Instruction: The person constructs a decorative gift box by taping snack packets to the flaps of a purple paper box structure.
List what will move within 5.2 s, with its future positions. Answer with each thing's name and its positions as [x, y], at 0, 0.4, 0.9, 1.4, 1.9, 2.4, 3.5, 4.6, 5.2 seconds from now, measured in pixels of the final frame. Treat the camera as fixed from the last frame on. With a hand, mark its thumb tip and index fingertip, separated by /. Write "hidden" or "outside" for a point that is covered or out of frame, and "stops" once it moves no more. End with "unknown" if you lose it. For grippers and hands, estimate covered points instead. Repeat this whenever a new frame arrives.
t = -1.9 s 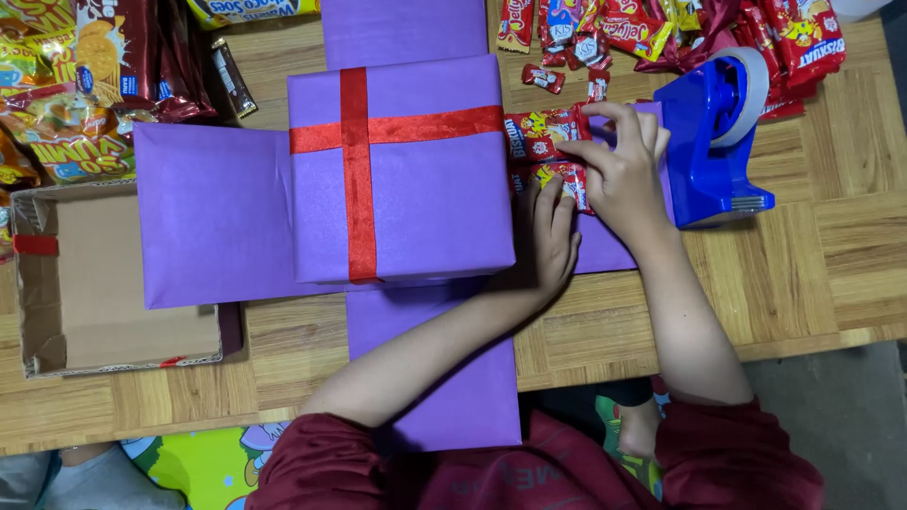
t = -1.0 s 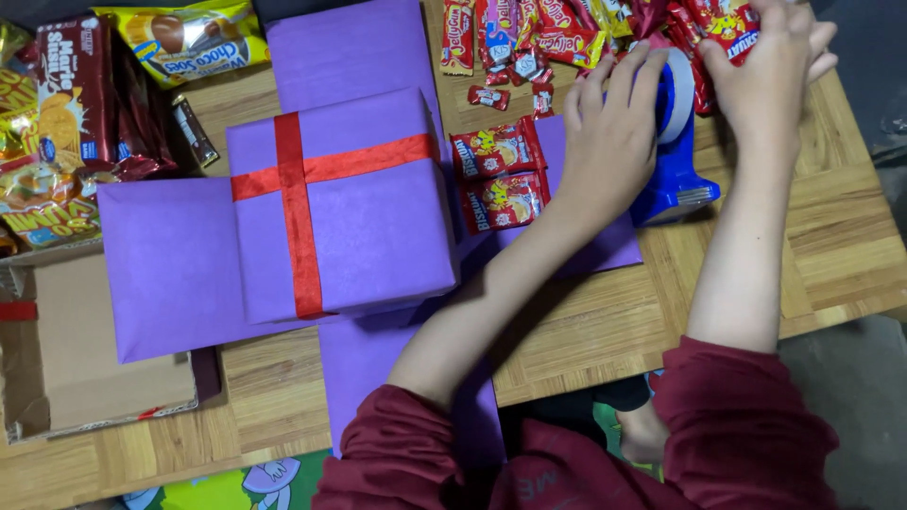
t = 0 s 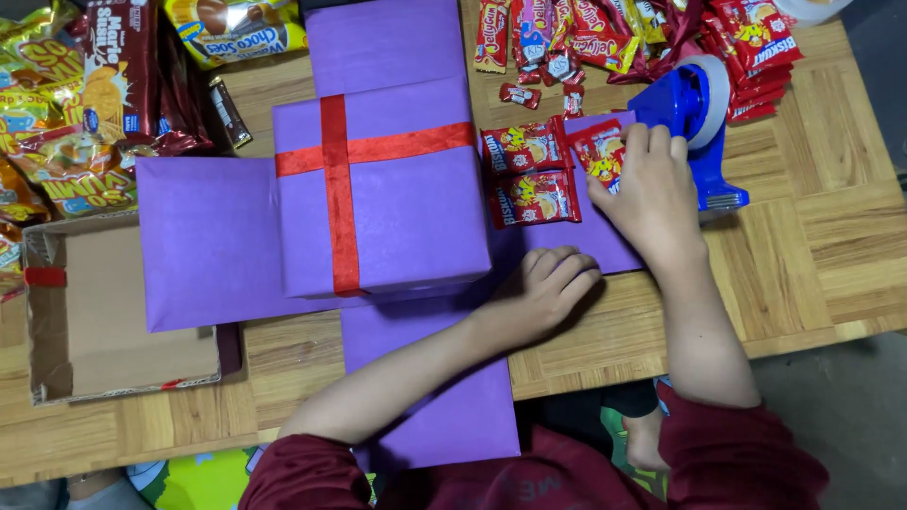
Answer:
red Biskuat snack packet: [605, 154] [603, 178] [587, 229] [564, 266] [550, 252] [540, 242] [537, 248] stops
piece of clear tape: hidden hidden hidden hidden hidden hidden [707, 228] [553, 181] [542, 211]
left hand: [595, 288]/[604, 274] [592, 291]/[597, 280] [588, 294]/[603, 269] [561, 284]/[568, 273] [560, 271]/[560, 250] [574, 297]/[586, 275] [575, 296]/[584, 276] [575, 310]/[591, 288] [557, 277]/[565, 254]
right hand: [593, 183]/[628, 143] [605, 177]/[591, 161] [607, 221]/[617, 216] [542, 224]/[537, 216] [548, 221]/[549, 219] [714, 121]/[718, 107] [714, 237]/[714, 225] [561, 184]/[554, 121] [540, 213]/[539, 206]

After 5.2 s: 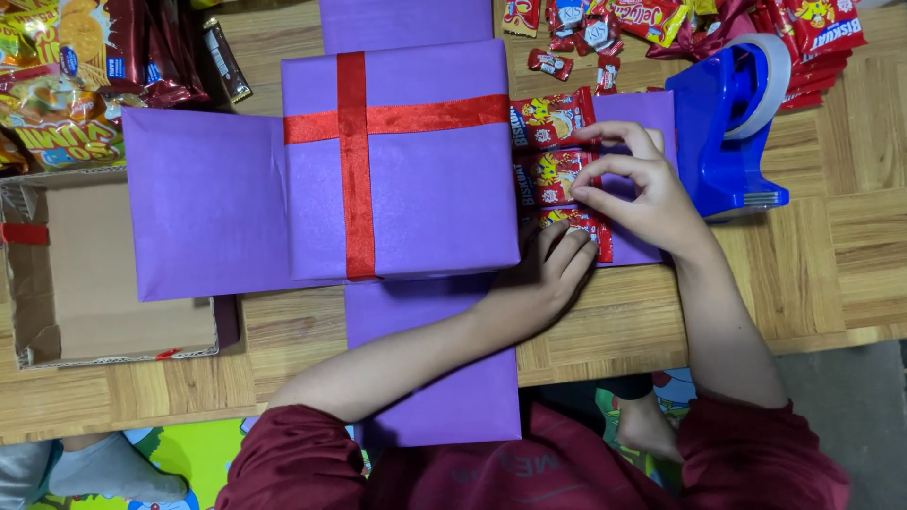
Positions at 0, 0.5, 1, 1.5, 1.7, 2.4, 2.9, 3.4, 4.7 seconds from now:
piece of clear tape: [574, 191] [569, 201] [561, 206] [561, 203] hidden hidden hidden hidden hidden
piece of clear tape: hidden hidden hidden hidden hidden hidden [750, 182] [760, 219] [569, 261]
left hand: [585, 264]/[596, 240] [578, 268]/[592, 245] [581, 266]/[595, 244] [582, 267]/[595, 246] [584, 267]/[596, 245] [574, 273]/[591, 241] [574, 273]/[589, 239] [575, 275]/[591, 242] [545, 274]/[560, 249]
right hand: [571, 193]/[571, 185] [572, 205]/[572, 197] [564, 205]/[566, 197] [558, 181]/[561, 155] [545, 199]/[560, 134] [736, 125]/[735, 109] [748, 174]/[762, 175] [759, 234]/[772, 221] [574, 268]/[605, 254]

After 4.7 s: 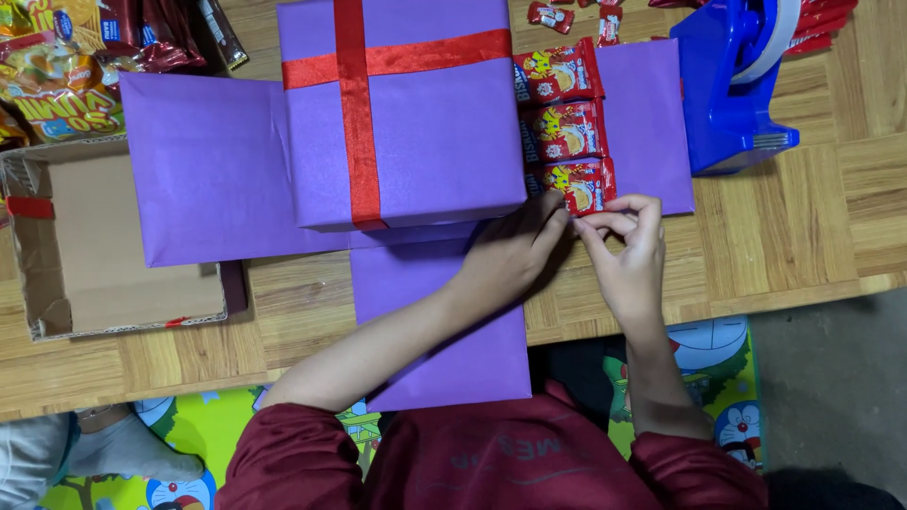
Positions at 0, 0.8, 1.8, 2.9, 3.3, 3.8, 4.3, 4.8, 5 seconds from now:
piece of clear tape: hidden hidden hidden hidden hidden [773, 124] [765, 164] [763, 175] [783, 165]
left hand: [551, 230]/[565, 203] [545, 233]/[566, 208] [552, 232]/[567, 209] [558, 230]/[560, 220] [549, 236]/[551, 222] [693, 192]/[738, 140] [700, 182]/[747, 132] [685, 178]/[735, 132] [642, 181]/[671, 144]
right hand: [579, 225]/[610, 208] [575, 226]/[603, 217] [561, 228]/[582, 225] [588, 225]/[573, 227] [757, 93]/[733, 58] [780, 121]/[784, 121] [768, 170]/[774, 167] [766, 184]/[777, 171] [785, 177]/[803, 164]

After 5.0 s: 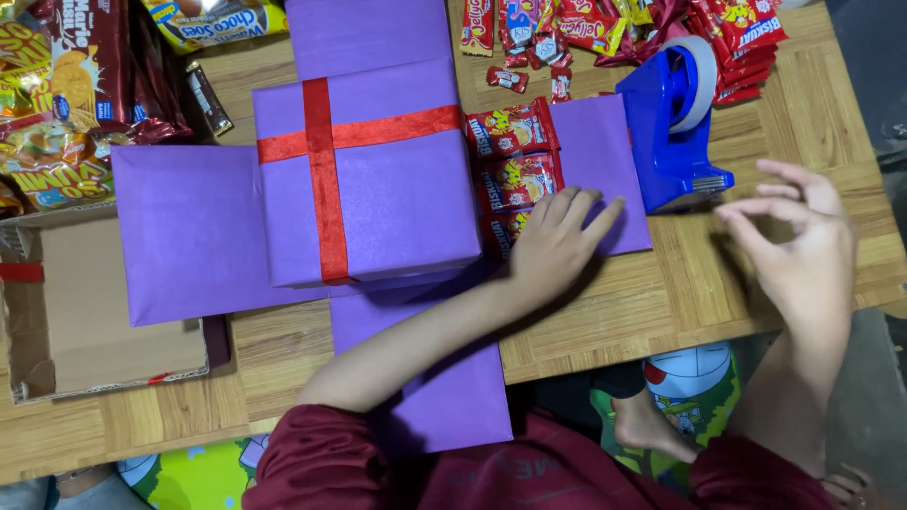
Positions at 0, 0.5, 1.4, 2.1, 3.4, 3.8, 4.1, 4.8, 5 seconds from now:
piece of clear tape: [719, 208] [517, 78] [515, 98] [516, 107] hidden hidden hidden hidden hidden
left hand: [596, 227]/[617, 193] [577, 231]/[581, 202] stops
right hand: [722, 219]/[735, 207] [521, 84]/[522, 69] [515, 98]/[520, 98] [517, 106]/[525, 109] [503, 89]/[514, 111] [502, 94]/[514, 111] [502, 96]/[519, 113] [505, 89]/[510, 118] [511, 81]/[514, 113]

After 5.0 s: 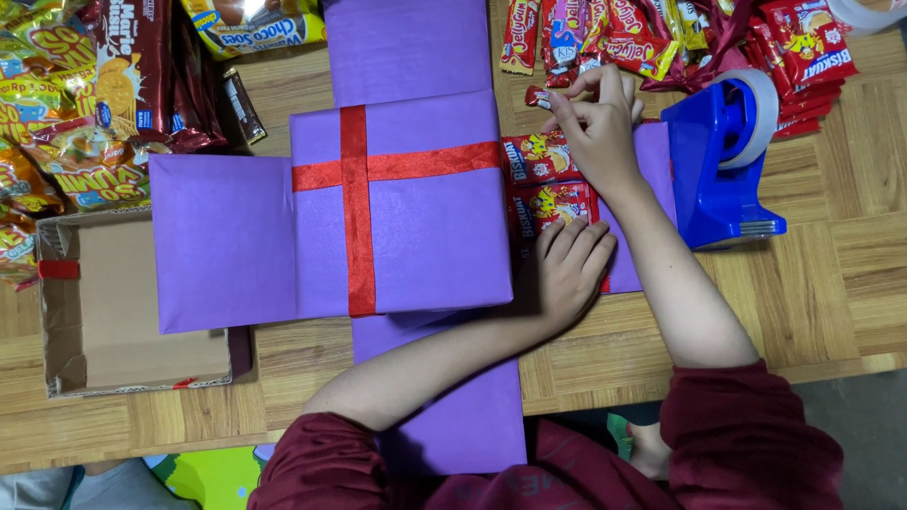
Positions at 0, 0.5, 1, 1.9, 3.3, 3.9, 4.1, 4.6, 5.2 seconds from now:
red Biskuat snack packet: [812, 40] [812, 40] [812, 40] [812, 40] [812, 40] [812, 40] [815, 33] [830, 25] [639, 137]
left hand: [605, 259]/[612, 229] [604, 259]/[610, 230] [603, 257]/[609, 230] [603, 260]/[611, 231] [648, 268]/[667, 230] [790, 89]/[808, 45] [773, 80]/[787, 34] [720, 83]/[736, 39] [616, 208]/[610, 171]
right hand: [546, 97]/[546, 129] [546, 98]/[543, 130] [561, 87]/[558, 122] [558, 89]/[553, 121] [673, 62]/[632, 126] [814, 61]/[861, 26] [780, 58]/[853, 10] [799, 50]/[847, 0] [626, 141]/[667, 107]

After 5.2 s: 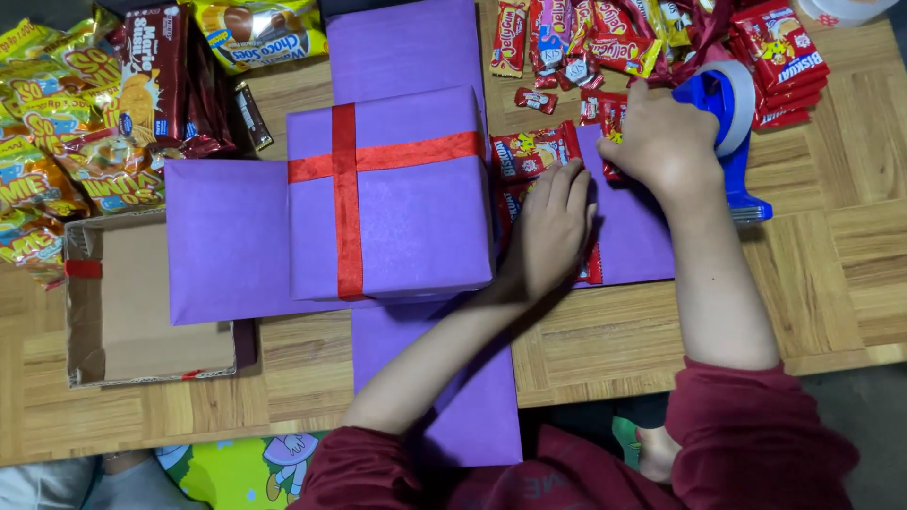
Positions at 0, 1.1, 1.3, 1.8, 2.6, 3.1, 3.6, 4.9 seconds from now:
red Biskuat snack packet: [618, 137] [604, 160] [599, 167] [607, 180] [592, 151] [595, 153] [606, 149] [589, 139]
left hand: [595, 205]/[587, 170] [580, 208]/[567, 168] [580, 210]/[567, 168] [578, 214]/[571, 170] [573, 215]/[568, 181] [577, 215]/[568, 177] [630, 152]/[626, 130] [663, 91]/[668, 61]
right hand: [609, 143]/[648, 109] [638, 176]/[602, 125] [619, 157]/[585, 131] [625, 194]/[607, 141] [604, 175]/[591, 117] [610, 179]/[591, 122] [653, 106]/[647, 63] unknown

